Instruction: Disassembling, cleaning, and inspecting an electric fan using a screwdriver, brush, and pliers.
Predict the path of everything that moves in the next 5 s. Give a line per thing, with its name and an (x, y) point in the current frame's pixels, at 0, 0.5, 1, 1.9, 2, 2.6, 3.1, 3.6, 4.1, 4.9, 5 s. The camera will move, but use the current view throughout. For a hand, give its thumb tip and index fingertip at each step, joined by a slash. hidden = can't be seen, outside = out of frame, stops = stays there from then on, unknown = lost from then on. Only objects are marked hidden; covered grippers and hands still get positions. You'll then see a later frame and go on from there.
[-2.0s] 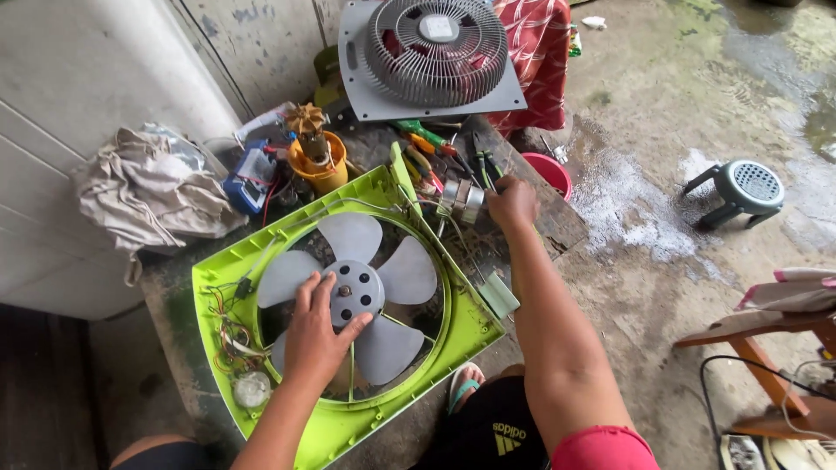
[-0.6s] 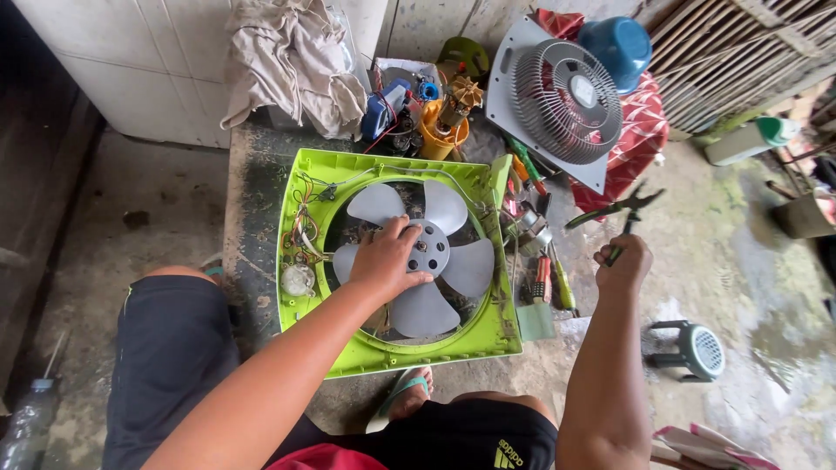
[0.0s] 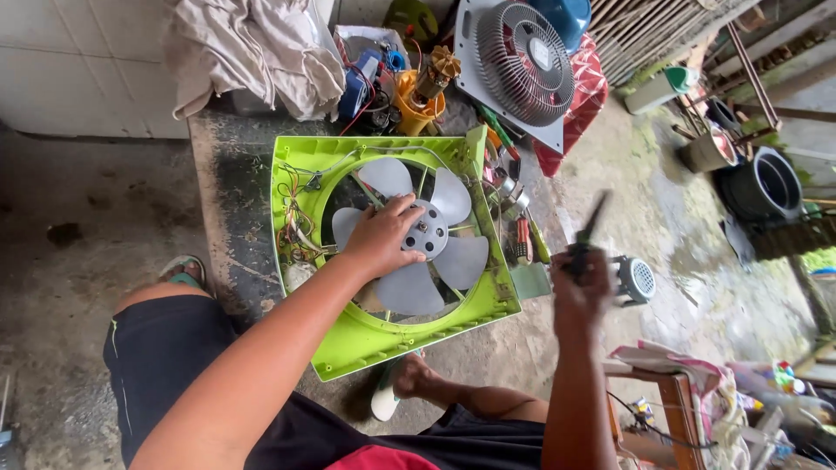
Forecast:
green and black pliers: (584, 242) (463, 250) (457, 228) (435, 218) (434, 222) (572, 241) (535, 241) (531, 229) (529, 235) stops
left hand: (422, 258)/(422, 211) (423, 256)/(420, 199) (425, 256)/(424, 195) (428, 264)/(425, 185) (425, 263)/(426, 189) (423, 260)/(428, 226) stops
right hand: (558, 261)/(566, 253) (492, 290)/(480, 262) (492, 253)/(476, 230) (476, 214)/(465, 214) (481, 205)/(466, 208) (559, 273)/(572, 262) (522, 267)/(532, 260) (516, 242)/(530, 231) (512, 248)/(525, 235) (515, 257)/(526, 242) (514, 258)/(526, 242)

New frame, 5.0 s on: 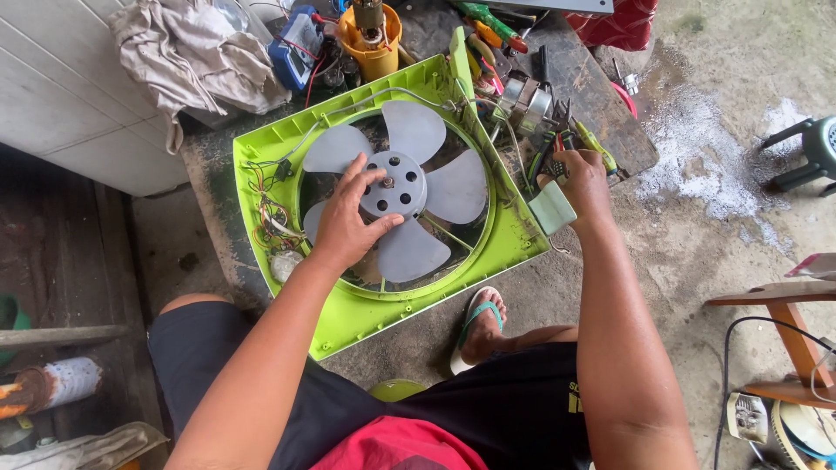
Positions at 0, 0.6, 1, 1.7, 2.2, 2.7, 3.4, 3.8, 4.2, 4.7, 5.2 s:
small motor with tan impeller and red wires: (368, 14) (368, 14) (368, 14) (368, 14) (368, 14) (368, 8) (367, 11) (367, 8) (368, 9) outside outside
left hand: (400, 219)/(384, 178) (402, 219)/(382, 175) (402, 218)/(382, 178) (402, 218)/(382, 172) (378, 122)/(355, 94) (387, 34)/(359, 10) (387, 25)/(362, 6) (387, 21)/(358, 5) (389, 20)/(361, 1) (385, 13)/outside outside
right hand: (542, 180)/(555, 156) (544, 180)/(555, 156) (545, 182)/(554, 157) (542, 180)/(554, 157) (551, 169)/(563, 146) (560, 132)/(558, 121) (417, 39)/(415, 29) (394, 35)/(394, 45) (392, 32)/(387, 36) (400, 44)/(395, 47) (394, 36)/(394, 26)

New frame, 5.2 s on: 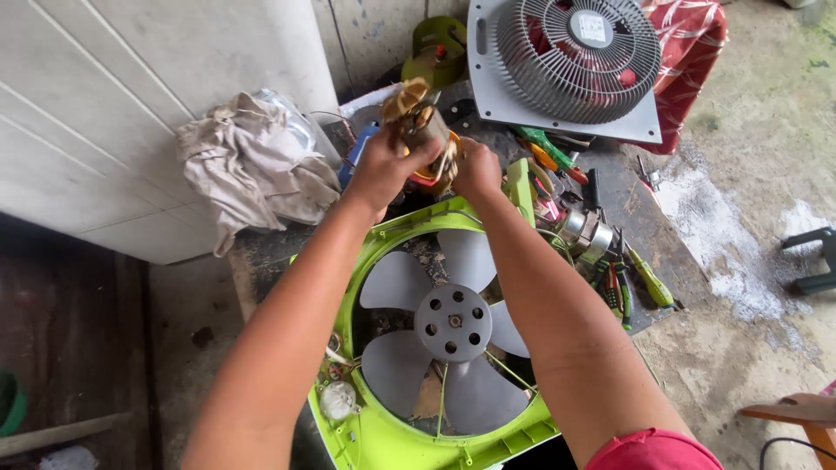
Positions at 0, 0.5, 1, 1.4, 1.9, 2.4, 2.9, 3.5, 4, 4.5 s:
small motor with tan impeller and red wires: (418, 123) (367, 349) (418, 454) (426, 445) (424, 453) outside outside (418, 410) (455, 352) (478, 349)
left hand: (447, 143)/(430, 119) (333, 339)/(404, 351) (387, 416)/(443, 445) (409, 402)/(444, 424) (400, 400)/(437, 425) (401, 410)/(439, 453) (424, 433)/outside (461, 414)/(440, 354) (478, 330)/(459, 293) (478, 365)/(478, 305)
right hand: (455, 153)/(454, 142) (440, 331)/(433, 310) (476, 451)/(473, 436) (486, 465)/(488, 459) outside outside outside (508, 363)/(510, 368) (525, 371)/(520, 376) (524, 371)/(521, 372)

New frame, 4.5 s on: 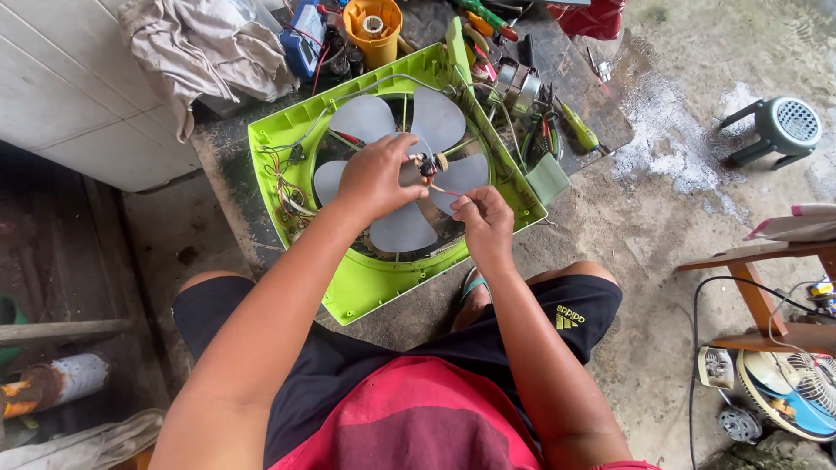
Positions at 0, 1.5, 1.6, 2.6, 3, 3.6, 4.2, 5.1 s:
small motor with tan impeller and red wires: (418, 170) (418, 151) (418, 151) (412, 165) (386, 204) (387, 215) (403, 235) (381, 215)
left hand: (423, 192)/(418, 140) (407, 170)/(420, 91) (407, 168)/(421, 90) (413, 184)/(409, 108) (392, 221)/(351, 156) (404, 242)/(418, 206) (406, 239)/(416, 222) (376, 210)/(370, 191)
right hand: (465, 200)/(462, 201) (456, 202)/(453, 204) (455, 201)/(452, 204) (454, 203)/(451, 204) (452, 206)/(449, 209) (420, 227)/(420, 229) (458, 210)/(451, 205) (554, 131)/(559, 129)

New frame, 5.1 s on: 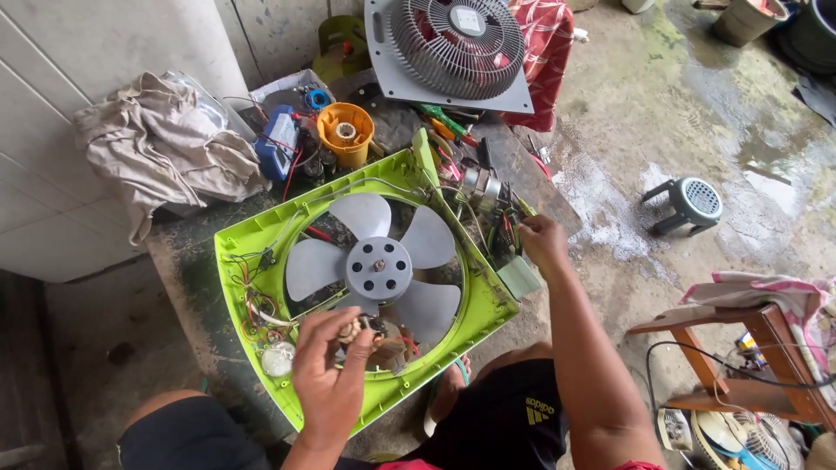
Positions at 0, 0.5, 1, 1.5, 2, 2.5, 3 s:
small motor with tan impeller and red wires: (372, 341) (321, 347) (303, 373) (316, 392) (317, 388) (307, 383) (307, 385)
green paintbrush with red tip: (447, 123) (437, 118) (441, 119) (486, 117) (558, 164) (520, 229) (470, 256)
left hand: (367, 336)/(360, 316) (290, 330)/(291, 320) (275, 348)/(282, 341) (297, 359)/(300, 349) (286, 357)/(291, 345) (273, 363)/(274, 357) (270, 374)/(273, 366)
right hand: (519, 228)/(522, 224) (453, 141)/(458, 127) (462, 147)/(457, 135) (522, 129)/(516, 131) (571, 172)/(585, 169) (567, 215)/(568, 218) (508, 238)/(512, 239)

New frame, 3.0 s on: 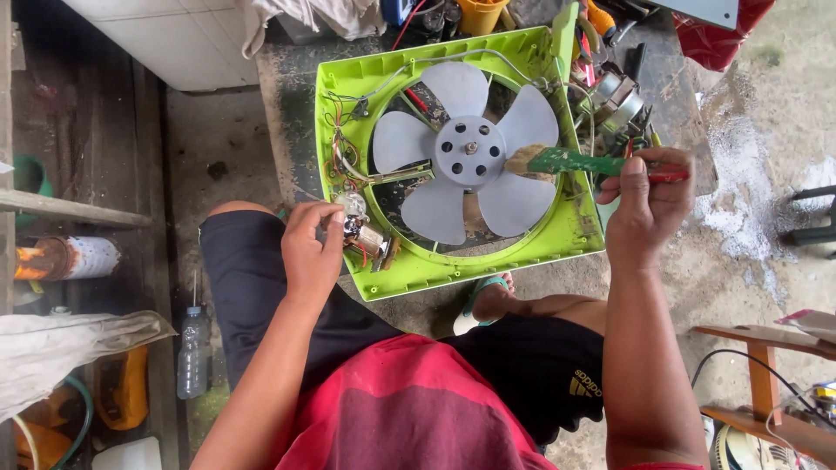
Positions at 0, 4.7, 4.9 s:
green paintbrush with red tip: (581, 163) (503, 124) (503, 124)
grey fan grille panel: (699, 10) (699, 10) outside
right hand: (637, 157)/(641, 161) outside outside

